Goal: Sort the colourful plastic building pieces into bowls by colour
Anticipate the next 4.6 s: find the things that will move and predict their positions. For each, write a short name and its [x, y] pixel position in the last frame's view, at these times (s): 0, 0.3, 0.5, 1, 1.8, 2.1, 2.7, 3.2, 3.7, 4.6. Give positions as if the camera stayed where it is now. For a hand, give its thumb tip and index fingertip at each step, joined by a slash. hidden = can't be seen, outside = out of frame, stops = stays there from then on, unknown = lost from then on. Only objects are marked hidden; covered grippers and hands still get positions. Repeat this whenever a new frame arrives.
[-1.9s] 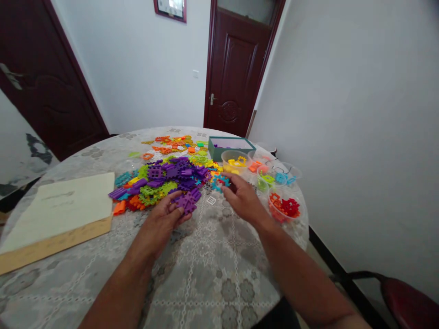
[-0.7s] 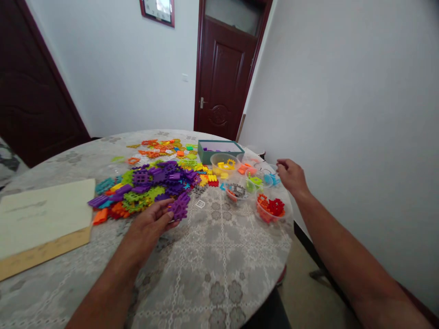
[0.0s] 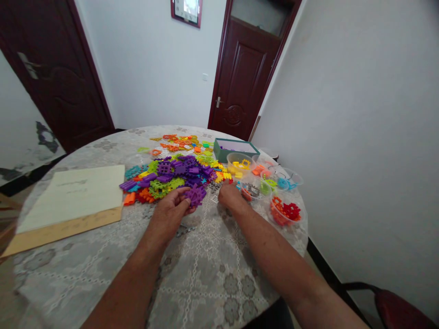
bunch of purple lattice pieces: [195, 196] [195, 196] [194, 196] [195, 195] [201, 199] [205, 203] [220, 178] [231, 146] hidden hidden
left hand: [192, 199]/[192, 189] [192, 199]/[192, 189] [192, 198]/[191, 189] [194, 198]/[193, 188] [203, 201]/[198, 190] [205, 205]/[202, 189] [194, 203]/[196, 195] [186, 204]/[189, 199] [179, 199]/[181, 192] [185, 221]/[180, 208]
right hand: [221, 196]/[224, 180] [221, 193]/[224, 183] [223, 195]/[221, 191] [240, 198]/[231, 186] [281, 176]/[274, 173] [221, 210]/[218, 196] [220, 180]/[223, 180] [229, 143]/[232, 141] [212, 175]/[213, 174] [206, 197]/[206, 195]

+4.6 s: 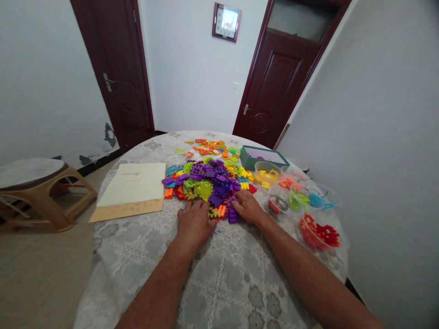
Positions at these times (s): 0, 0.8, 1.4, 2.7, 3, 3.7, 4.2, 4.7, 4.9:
bunch of purple ridged and lattice pieces: hidden hidden hidden hidden hidden [222, 197] [221, 197] [224, 205] [230, 211]
left hand: [214, 220]/[210, 207] [216, 234]/[219, 211] [216, 268]/[209, 224] [236, 220]/[232, 212] [237, 207]/[237, 202] [226, 202]/[223, 198] [223, 202]/[219, 195] [226, 209]/[226, 199] [235, 217]/[237, 206]
right hand: [233, 201]/[232, 199] [242, 216]/[237, 206] [241, 246]/[230, 214] [254, 195]/[246, 203] [264, 193]/[254, 201] [247, 219]/[241, 206] [246, 223]/[243, 218] [246, 207]/[247, 205] [237, 214]/[238, 211]

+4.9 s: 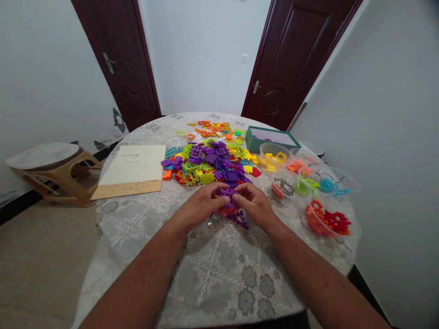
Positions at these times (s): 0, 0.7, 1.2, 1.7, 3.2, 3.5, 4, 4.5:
bunch of purple ridged and lattice pieces: [226, 194] [212, 183] [226, 193] [228, 195] [274, 130] hidden hidden hidden
bunch of dark purple gear pieces: hidden hidden hidden hidden [229, 174] [229, 174] [226, 176] [237, 183]
left hand: [229, 200]/[234, 189] [217, 187]/[217, 176] [227, 189]/[229, 189] [231, 203]/[229, 180] [213, 186]/[215, 181] [210, 184]/[213, 181] [211, 185]/[213, 182] [212, 188]/[214, 184]
right hand: [233, 196]/[236, 194] [243, 225]/[243, 220] [237, 200]/[232, 199] [233, 202]/[231, 186] [269, 132]/[277, 121] [270, 129]/[272, 121] [224, 185]/[228, 170] [238, 183]/[237, 176]

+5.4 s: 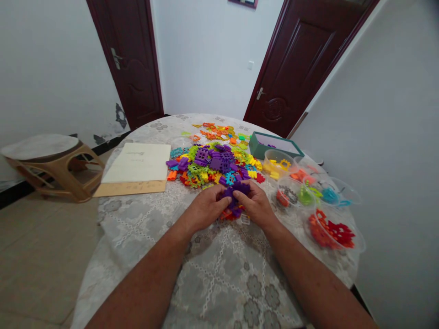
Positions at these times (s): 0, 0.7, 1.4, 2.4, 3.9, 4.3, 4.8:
bunch of dark purple gear pieces: [235, 193] [225, 190] [217, 182] [220, 191] [225, 191] [231, 196] [269, 147]
left hand: [231, 199]/[232, 200] [228, 193]/[227, 188] [218, 184]/[214, 173] [228, 194]/[224, 183] [229, 201]/[230, 184] [234, 205]/[234, 179] [221, 184]/[221, 181]
right hand: [236, 191]/[238, 187] [251, 184]/[246, 175] [237, 219]/[230, 209] [228, 197]/[232, 204] [229, 195]/[230, 184] [229, 199]/[226, 190] [267, 141]/[270, 143]

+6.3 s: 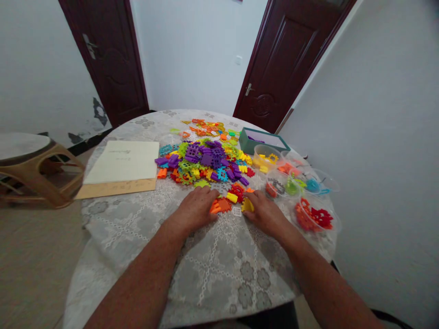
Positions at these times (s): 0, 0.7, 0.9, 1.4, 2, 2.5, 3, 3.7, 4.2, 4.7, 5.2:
yellow toothed square piece: [247, 206] [234, 197] [234, 198] [266, 170] hidden hidden hidden hidden hidden hidden hidden
yellow ridged block: [232, 197] [233, 198] [233, 199] [265, 171] hidden hidden hidden hidden hidden hidden hidden
orange ridged block: [215, 207] [215, 207] [216, 207] [218, 203] [216, 195] [232, 188] [252, 192] [247, 193] [223, 197] [210, 185] [215, 187]
second orange ridged block: [250, 191] [250, 191] [250, 191] [250, 191] [250, 191] hidden hidden [246, 194] [232, 196] [218, 187] [218, 190]
left hand: [214, 216]/[221, 200] [214, 212]/[219, 205] [214, 211]/[218, 205] [220, 208]/[221, 200] [218, 200]/[221, 186] [222, 202]/[229, 182] [214, 205]/[218, 197] [215, 204]/[220, 195] [227, 205]/[231, 186] [217, 190]/[218, 184] [222, 188]/[219, 185]
right hand: [247, 213]/[243, 198] [232, 202]/[232, 197] [232, 205]/[229, 199] [261, 175]/[258, 172] [268, 163]/[263, 157] [233, 192]/[230, 186] [254, 185]/[253, 189] [243, 197]/[243, 186] [225, 196]/[223, 192] [241, 195]/[240, 193] [240, 184]/[237, 185]

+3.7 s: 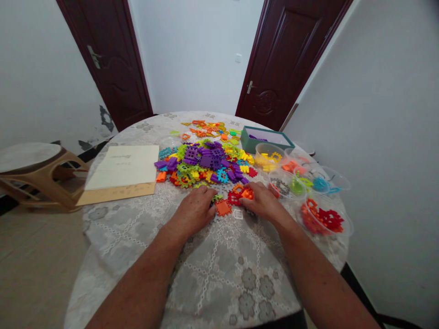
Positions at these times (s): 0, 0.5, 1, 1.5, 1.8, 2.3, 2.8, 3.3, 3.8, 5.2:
orange ridged block: [248, 194] [222, 200] [208, 187] [213, 189] [214, 190] [217, 194] [219, 195] [225, 201] [298, 157] hidden
second orange ridged block: [247, 196] [231, 198] [216, 189] [215, 193] [216, 192] [221, 196] [222, 197] [227, 203] [295, 161] hidden
orange ring gear piece: hidden hidden hidden [233, 183] [219, 191] [226, 196] [226, 196] [222, 216] [302, 155] hidden
left hand: [214, 207]/[219, 197] [226, 208]/[229, 188] [215, 193]/[216, 186] [219, 191]/[217, 187] [223, 191]/[222, 190] [218, 196]/[220, 189] [221, 196]/[216, 171] [227, 201]/[228, 184] [216, 181]/[214, 180] [219, 204]/[222, 191]
right hand: [244, 198]/[244, 187] [223, 199]/[222, 195] [242, 196]/[241, 194] [238, 186]/[236, 187] [224, 204]/[221, 201] [218, 204]/[217, 188] [217, 203]/[216, 186] [220, 211]/[220, 199] [297, 159]/[298, 153] [251, 218]/[248, 203]

